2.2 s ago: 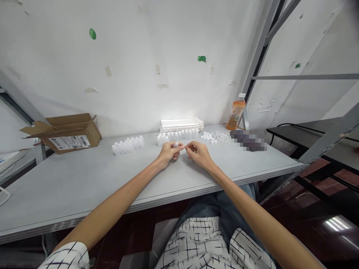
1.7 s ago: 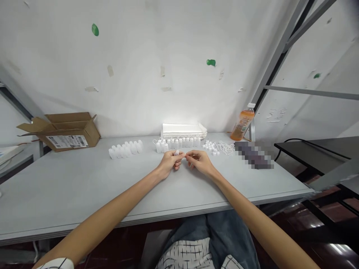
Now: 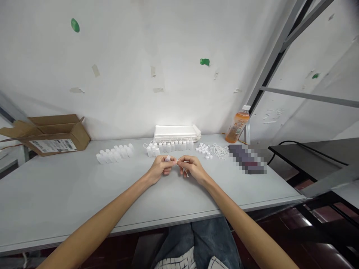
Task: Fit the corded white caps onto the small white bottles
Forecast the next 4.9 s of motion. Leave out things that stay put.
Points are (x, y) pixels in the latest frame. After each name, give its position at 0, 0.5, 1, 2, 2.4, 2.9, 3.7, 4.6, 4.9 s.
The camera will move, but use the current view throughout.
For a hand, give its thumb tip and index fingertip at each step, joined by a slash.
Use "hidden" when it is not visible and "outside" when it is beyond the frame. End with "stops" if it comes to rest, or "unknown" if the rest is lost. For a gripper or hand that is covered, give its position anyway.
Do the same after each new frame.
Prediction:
small white plastic bottle: (168, 159) (165, 160) (168, 161) (171, 162) (175, 165) (176, 165) stops
white cord loop: (178, 162) (176, 165) (178, 163) (183, 169) (181, 168) (183, 169) (186, 172) (185, 174) (187, 176)
left hand: (179, 161)/(176, 164) (175, 165)/(173, 167) (178, 164)/(177, 162) (175, 164)/(175, 158) (179, 168)/(178, 162) (179, 169)/(179, 163) (180, 170)/(181, 164) stops
right hand: (178, 161)/(179, 165) (178, 165)/(179, 169) (181, 163)/(182, 167) (181, 163)/(181, 165) (181, 164)/(182, 164) (182, 165)/(185, 161) (182, 166)/(184, 164) (182, 168)/(181, 166) (182, 169)/(181, 167)

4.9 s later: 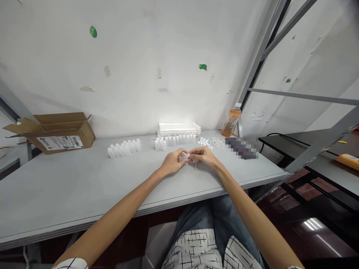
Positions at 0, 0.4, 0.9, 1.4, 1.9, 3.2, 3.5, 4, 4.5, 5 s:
white cord loop: (194, 163) (194, 159) (189, 155) (189, 153) (190, 159) (190, 163) (190, 162) (193, 160) (190, 158) (189, 161)
left hand: (188, 160)/(189, 155) (188, 156)/(188, 155) (186, 153)/(186, 156) (185, 152)/(187, 155) (189, 154)/(189, 154) (186, 157)/(189, 156) stops

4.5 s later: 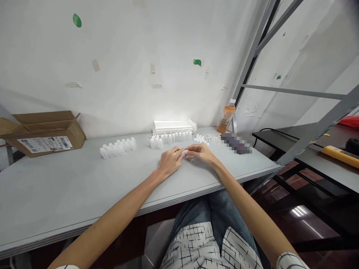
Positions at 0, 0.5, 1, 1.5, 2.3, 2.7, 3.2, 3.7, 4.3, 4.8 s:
small white plastic bottle: (183, 153) (183, 153) (184, 154) (183, 152) (184, 153) (183, 153) (183, 152) (182, 151) (177, 148) (182, 150)
white cord loop: (187, 155) (185, 158) (185, 160) (187, 155) (185, 156) (186, 156) (188, 160) (188, 159) (182, 148) (184, 150)
left hand: (183, 154)/(185, 151) (183, 154)/(186, 152) (179, 155)/(186, 152) (185, 152)/(186, 147) (184, 154)/(187, 151) (184, 152)/(187, 154) (182, 147)/(182, 157) (184, 151)/(186, 147) (183, 147)/(181, 150) (185, 150)/(185, 149)
right hand: (187, 153)/(185, 152) (187, 153)/(186, 152) (188, 153)/(186, 152) (188, 151)/(186, 149) (188, 154)/(185, 151) (189, 153)/(184, 152) (187, 151)/(184, 152) (188, 150)/(184, 148) (206, 143)/(205, 141) (201, 147)/(201, 148)

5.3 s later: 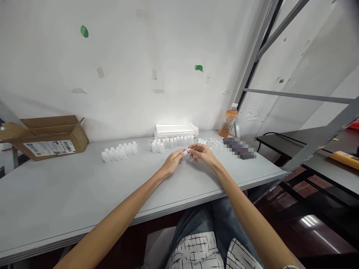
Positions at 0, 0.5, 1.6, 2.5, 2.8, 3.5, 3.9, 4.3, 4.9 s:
white cord loop: (187, 155) (187, 158) (188, 159) (189, 160) (189, 161) (187, 156) (190, 161) (190, 164) (192, 164)
left hand: (182, 152)/(185, 149) (185, 155)/(190, 157) (185, 157)/(189, 153) (188, 160)/(193, 161) (188, 159)/(193, 158) (189, 152)/(192, 150) (190, 156)/(193, 154) stops
right hand: (189, 151)/(189, 149) (187, 153)/(183, 153) (188, 154)/(188, 155) (188, 154)/(196, 164) (191, 155)/(193, 162) (189, 148)/(195, 157) (190, 150)/(195, 160) (190, 151)/(198, 160) (191, 152)/(195, 159)

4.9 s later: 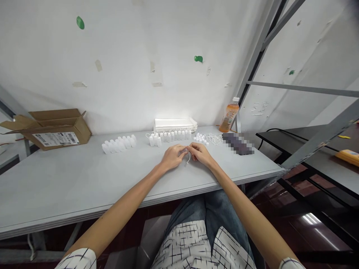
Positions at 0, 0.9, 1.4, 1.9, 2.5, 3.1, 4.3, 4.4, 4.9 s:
small white plastic bottle: (185, 150) (186, 149) (184, 149) (179, 145) (182, 147) (184, 148) (186, 149) (187, 150) (184, 148)
white cord loop: (188, 158) (188, 158) (187, 155) (185, 150) (189, 148) (189, 149) (189, 150) (190, 151) (186, 148)
small white cap: (187, 148) (189, 147) (187, 147) (181, 141) (185, 144) (186, 146) (189, 149) (190, 148) (185, 147)
left hand: (187, 152)/(189, 150) (188, 151)/(187, 152) (184, 150)/(184, 148) (183, 147)/(183, 142) (186, 150)/(187, 147) (188, 147)/(188, 151) (185, 148)/(188, 151) (186, 148)/(188, 152) (184, 146)/(185, 153)
right hand: (187, 147)/(190, 153) (189, 143)/(193, 154) (189, 146)/(189, 152) (187, 152)/(186, 148) (191, 143)/(194, 146) (191, 146)/(192, 144) (190, 147)/(191, 148) (191, 147)/(191, 149) (187, 146)/(186, 149)

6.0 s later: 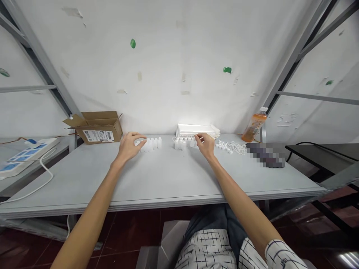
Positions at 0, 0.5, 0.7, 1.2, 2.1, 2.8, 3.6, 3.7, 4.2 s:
small white plastic bottle: (197, 142) (189, 145) stops
small white cap: (198, 138) (190, 140) stops
small white plastic bottle: hidden hidden hidden (148, 144) (179, 151) (197, 155) stops
white cord loop: hidden hidden hidden hidden hidden (237, 148) (241, 145) (241, 144) (244, 141)
left hand: (145, 139)/(146, 138) (153, 144)/(152, 143) (152, 143)/(152, 143) (150, 143)/(153, 145) (180, 154)/(181, 156) (198, 156)/(200, 156) stops
right hand: (196, 135)/(195, 138) (192, 139)/(191, 142) (191, 139)/(190, 142) (191, 139)/(189, 141) (244, 143)/(241, 142) (238, 147)/(237, 148) (243, 145)/(241, 143) (244, 145)/(241, 144) (250, 144)/(246, 141)

